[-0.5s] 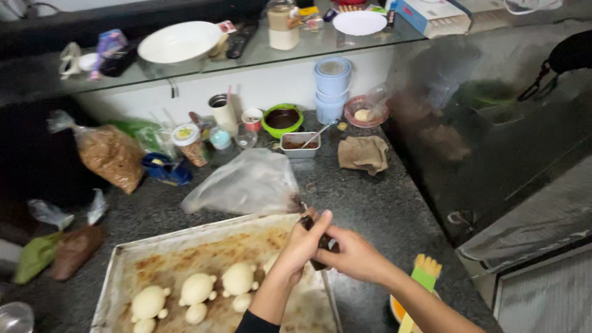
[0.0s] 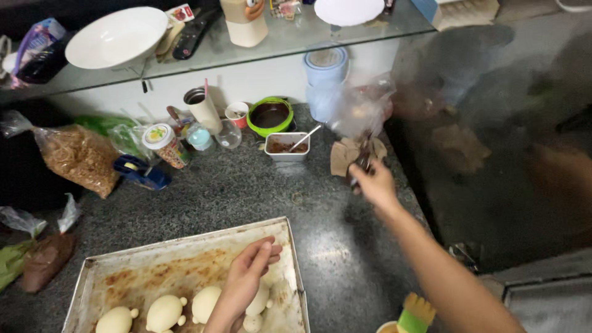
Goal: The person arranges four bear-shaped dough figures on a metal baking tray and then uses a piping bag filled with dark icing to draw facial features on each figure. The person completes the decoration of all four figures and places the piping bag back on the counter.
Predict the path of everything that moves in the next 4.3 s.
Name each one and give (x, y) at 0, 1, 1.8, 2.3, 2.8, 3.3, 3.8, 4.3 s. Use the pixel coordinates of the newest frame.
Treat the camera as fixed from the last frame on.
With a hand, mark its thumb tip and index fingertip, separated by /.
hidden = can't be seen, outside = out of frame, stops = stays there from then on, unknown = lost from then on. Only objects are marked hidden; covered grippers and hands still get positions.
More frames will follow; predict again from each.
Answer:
clear piping bag with dark icing: (364, 148) (351, 112) (351, 112) (351, 112) (351, 112) (351, 112) hidden hidden
yellow and green pastry brush: (413, 320) (413, 320) (413, 320) (413, 320) (413, 320) (355, 292) (92, 299) (12, 331)
metal baking tray: (190, 289) (190, 289) (191, 331) outside outside stops
left hand: (265, 247)/(273, 242) (152, 300)/(170, 285) outside outside outside outside outside outside
right hand: (351, 168)/(355, 168) (245, 213)/(245, 216) outside outside outside outside outside outside

